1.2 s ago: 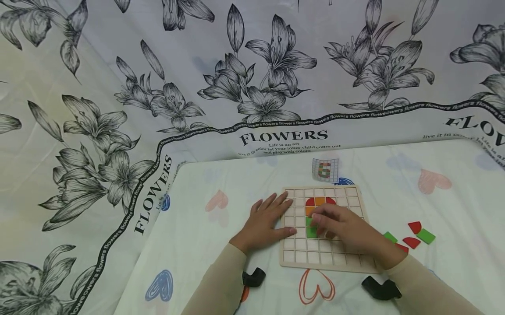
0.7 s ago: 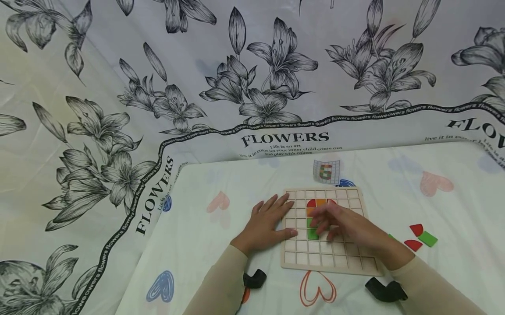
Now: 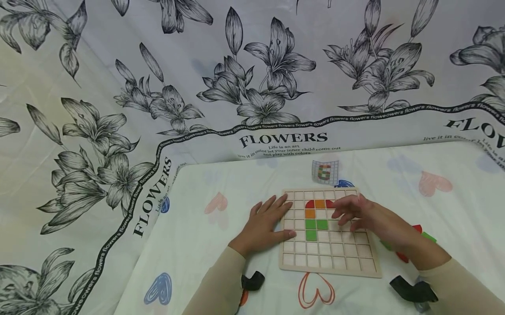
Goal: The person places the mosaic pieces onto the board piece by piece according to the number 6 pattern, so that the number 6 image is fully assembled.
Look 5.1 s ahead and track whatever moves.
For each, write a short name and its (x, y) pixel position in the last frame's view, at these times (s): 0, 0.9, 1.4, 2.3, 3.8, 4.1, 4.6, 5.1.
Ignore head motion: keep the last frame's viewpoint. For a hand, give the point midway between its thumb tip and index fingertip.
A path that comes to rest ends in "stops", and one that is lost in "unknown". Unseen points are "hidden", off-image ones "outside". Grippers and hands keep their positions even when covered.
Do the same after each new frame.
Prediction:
red quarter-circle mosaic piece: (417, 228) (417, 228) (417, 228) (416, 229) (402, 228) (396, 229) (385, 231) (364, 231)
right hand: (341, 202) (391, 199) (412, 206) (410, 232) (398, 233) (394, 235) (381, 235) (358, 234)

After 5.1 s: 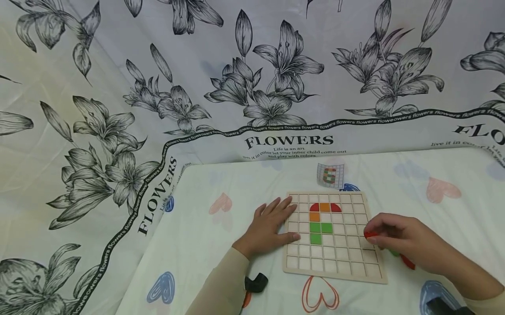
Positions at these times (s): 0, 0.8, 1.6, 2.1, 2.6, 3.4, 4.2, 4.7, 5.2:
red quarter-circle mosaic piece: (371, 234) (329, 243) (313, 244) (314, 249) stops
right hand: (364, 238) (323, 243) (309, 243) (309, 248) (307, 248) (309, 235) (325, 211) (336, 203) (355, 196)

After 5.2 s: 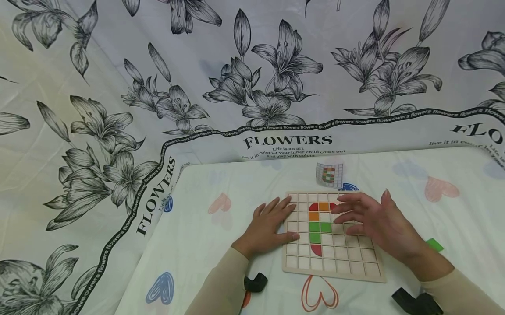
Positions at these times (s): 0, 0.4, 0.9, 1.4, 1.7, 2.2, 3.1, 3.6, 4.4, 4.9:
red quarter-circle mosaic piece: (417, 251) (417, 251) (417, 251) (417, 251) (417, 251) (417, 251) (416, 243) (416, 230) (394, 223) (366, 211)
right hand: (354, 196) (373, 193) (404, 192) (418, 201) (423, 205) (403, 226) (412, 247) (409, 237) (389, 225) (362, 213)

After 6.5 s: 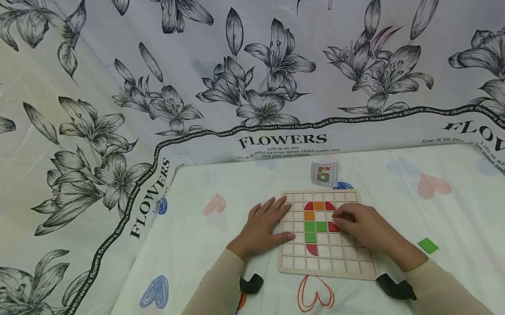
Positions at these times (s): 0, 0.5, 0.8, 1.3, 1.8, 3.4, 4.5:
green square mosaic piece: (388, 245) (388, 245) (388, 245) (388, 245) (388, 245) (388, 245) (389, 233)
right hand: (328, 224) (327, 219) (330, 209) (341, 195) (361, 194) (379, 239) (382, 237)

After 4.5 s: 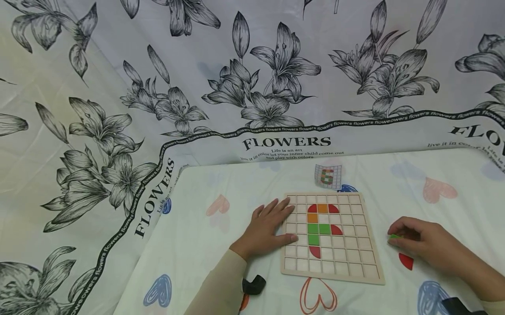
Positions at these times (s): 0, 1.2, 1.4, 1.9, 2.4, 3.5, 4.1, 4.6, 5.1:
green square mosaic piece: (394, 237) (378, 235) (372, 233) (353, 234) (339, 239) stops
right hand: (386, 241) (375, 235) (368, 234) (349, 234) (336, 238) (333, 236) (335, 231) (345, 220) (363, 211)

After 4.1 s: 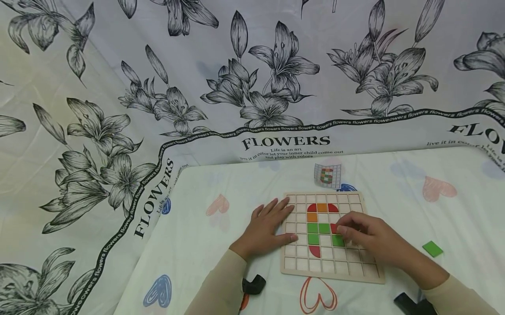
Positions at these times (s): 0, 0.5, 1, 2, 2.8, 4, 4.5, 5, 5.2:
right hand: (335, 230) (344, 220) (363, 211) (406, 211) (424, 220) (425, 248) stops

